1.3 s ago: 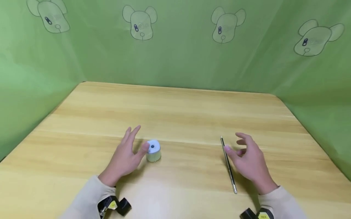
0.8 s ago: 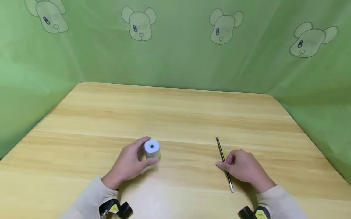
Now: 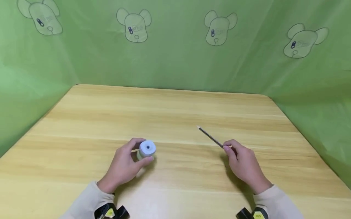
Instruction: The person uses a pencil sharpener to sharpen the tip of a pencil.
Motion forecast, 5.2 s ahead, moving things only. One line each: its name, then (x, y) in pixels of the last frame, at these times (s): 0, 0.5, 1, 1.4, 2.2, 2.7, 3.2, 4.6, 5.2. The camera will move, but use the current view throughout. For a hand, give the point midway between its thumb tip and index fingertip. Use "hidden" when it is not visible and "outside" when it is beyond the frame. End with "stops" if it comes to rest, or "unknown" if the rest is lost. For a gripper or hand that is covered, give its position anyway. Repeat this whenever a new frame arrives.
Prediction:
green pencil sharpener with blue top: (146, 150) (148, 156) (150, 156) (153, 163) (155, 161) (155, 162) (154, 157) (153, 161) (155, 162)
dark striped pencil: (218, 143) (201, 152) (192, 158) (190, 163) (192, 160) (191, 164) (192, 154) (190, 162) (192, 162)
left hand: (159, 150) (163, 153) (165, 156) (170, 162) (173, 160) (173, 164) (170, 154) (172, 161) (173, 165)
right hand: (230, 147) (214, 153) (211, 161) (207, 163) (208, 161) (204, 166) (207, 155) (206, 164) (203, 164)

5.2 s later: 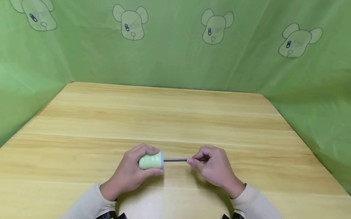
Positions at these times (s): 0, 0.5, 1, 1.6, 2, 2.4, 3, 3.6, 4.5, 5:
right hand: (199, 162) (202, 156) (202, 166) (203, 159) (201, 171) (199, 157) (200, 164) (198, 160) (199, 164) (199, 166)

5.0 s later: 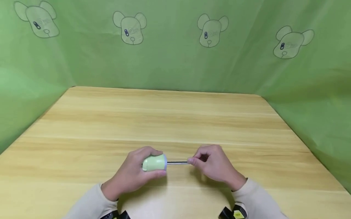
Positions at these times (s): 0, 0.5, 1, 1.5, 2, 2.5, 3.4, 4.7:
green pencil sharpener with blue top: (155, 163) (150, 157) (150, 159) (153, 158) (152, 159) (154, 161) (153, 158) (155, 160)
dark striped pencil: (190, 162) (187, 153) (187, 160) (190, 154) (189, 159) (189, 162) (189, 156) (190, 160)
left hand: (173, 164) (170, 157) (170, 160) (172, 158) (172, 159) (173, 162) (173, 157) (175, 162)
right hand: (198, 164) (199, 152) (196, 161) (196, 155) (198, 158) (195, 167) (197, 155) (196, 160)

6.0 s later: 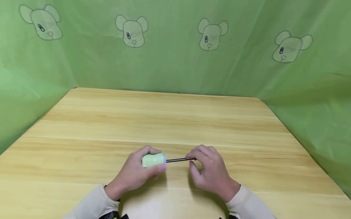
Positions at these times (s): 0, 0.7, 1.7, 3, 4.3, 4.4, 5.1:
dark striped pencil: (189, 159) (188, 162) (186, 155) (186, 161) (185, 153) stops
right hand: (196, 158) (194, 162) (189, 156) (188, 163) (190, 153) stops

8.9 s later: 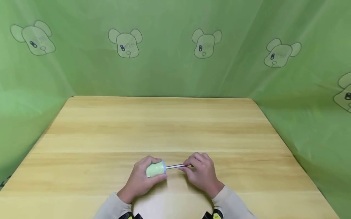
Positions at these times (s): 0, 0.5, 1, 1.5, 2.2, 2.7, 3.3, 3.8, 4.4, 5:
right hand: (190, 166) (188, 168) (189, 165) (189, 172) (196, 165) (196, 169) (195, 170) (197, 167) (198, 168) (194, 167)

